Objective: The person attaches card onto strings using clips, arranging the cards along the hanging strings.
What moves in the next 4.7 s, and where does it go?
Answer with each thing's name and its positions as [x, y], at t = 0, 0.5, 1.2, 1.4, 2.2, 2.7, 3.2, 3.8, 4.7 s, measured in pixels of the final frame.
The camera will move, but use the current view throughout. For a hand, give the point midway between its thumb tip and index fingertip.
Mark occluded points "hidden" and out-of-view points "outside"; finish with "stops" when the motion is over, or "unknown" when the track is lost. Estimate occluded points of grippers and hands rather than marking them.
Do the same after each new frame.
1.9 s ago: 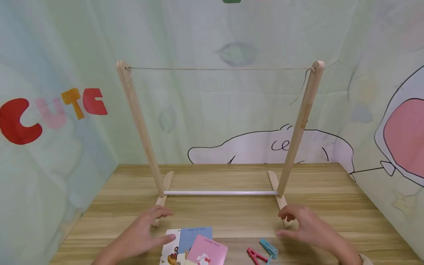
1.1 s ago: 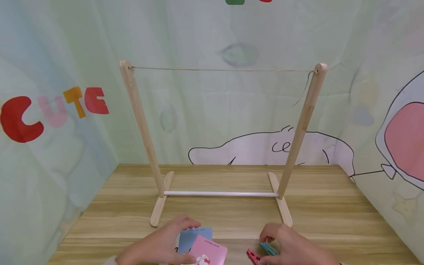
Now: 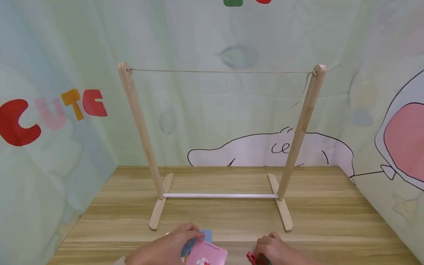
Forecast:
red clothespin: [252, 258] [252, 258] [251, 257] [251, 258] [252, 258] [250, 257] [252, 256] [254, 255] [259, 250]
left hand: [195, 251] [197, 251] [197, 252] [196, 252] [195, 252] [196, 251] [196, 250] [197, 251] [194, 241]
right hand: [246, 261] [246, 262] [245, 260] [245, 260] [246, 258] [243, 257] [243, 256] [242, 255] [248, 249]

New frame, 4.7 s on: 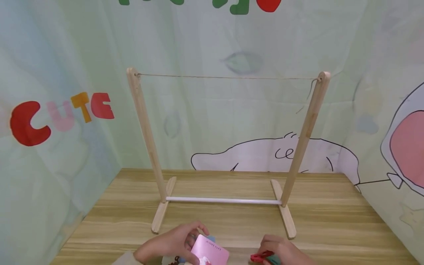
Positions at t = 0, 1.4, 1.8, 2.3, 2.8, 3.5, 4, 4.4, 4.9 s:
pink and yellow rabbit card: [207, 258] [202, 248] [200, 244] [199, 238] [193, 228] [188, 211] [186, 201] [183, 194] [179, 185]
red clothespin: [261, 256] [259, 244] [261, 238] [263, 228] [262, 218] [262, 208] [259, 201] [256, 192] [251, 181]
left hand: [196, 245] [189, 239] [188, 234] [186, 227] [180, 215] [173, 199] [171, 190] [168, 185] [162, 177]
right hand: [250, 255] [250, 243] [254, 237] [254, 227] [255, 217] [254, 206] [252, 200] [249, 190] [245, 180]

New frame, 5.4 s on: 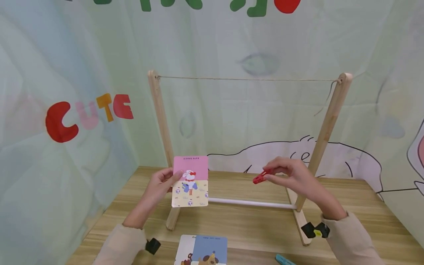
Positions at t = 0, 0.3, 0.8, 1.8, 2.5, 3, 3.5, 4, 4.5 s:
pink and yellow rabbit card: [190, 180] [188, 179] [187, 177] [187, 170] [187, 166] [186, 162] [187, 157] [187, 148] [186, 143]
red clothespin: [262, 177] [260, 173] [258, 168] [250, 160] [246, 153] [242, 149] [239, 146] [233, 143] [231, 139]
left hand: [176, 171] [174, 170] [172, 167] [172, 161] [172, 157] [171, 153] [171, 149] [171, 141] [169, 136]
right hand: [256, 175] [254, 171] [252, 165] [244, 157] [241, 151] [237, 146] [234, 143] [228, 139] [226, 135]

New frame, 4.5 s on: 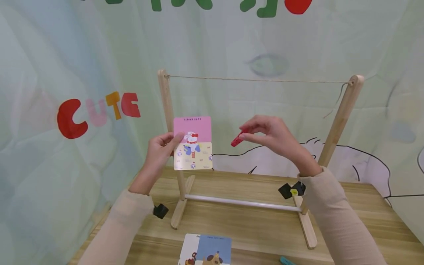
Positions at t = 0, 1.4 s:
pink and yellow rabbit card: [193, 143] [189, 124]
red clothespin: [239, 139] [231, 130]
left hand: [176, 135] [173, 118]
right hand: [234, 136] [227, 126]

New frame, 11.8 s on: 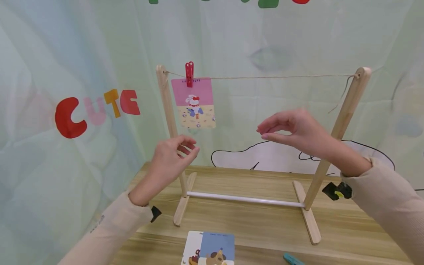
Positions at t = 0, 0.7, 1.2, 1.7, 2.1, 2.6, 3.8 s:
left hand: [192, 148] [195, 158] [198, 163] [199, 170] [200, 174] [200, 181] [199, 203]
right hand: [254, 136] [262, 156] [267, 162] [274, 166] [278, 170] [278, 178] [281, 198]

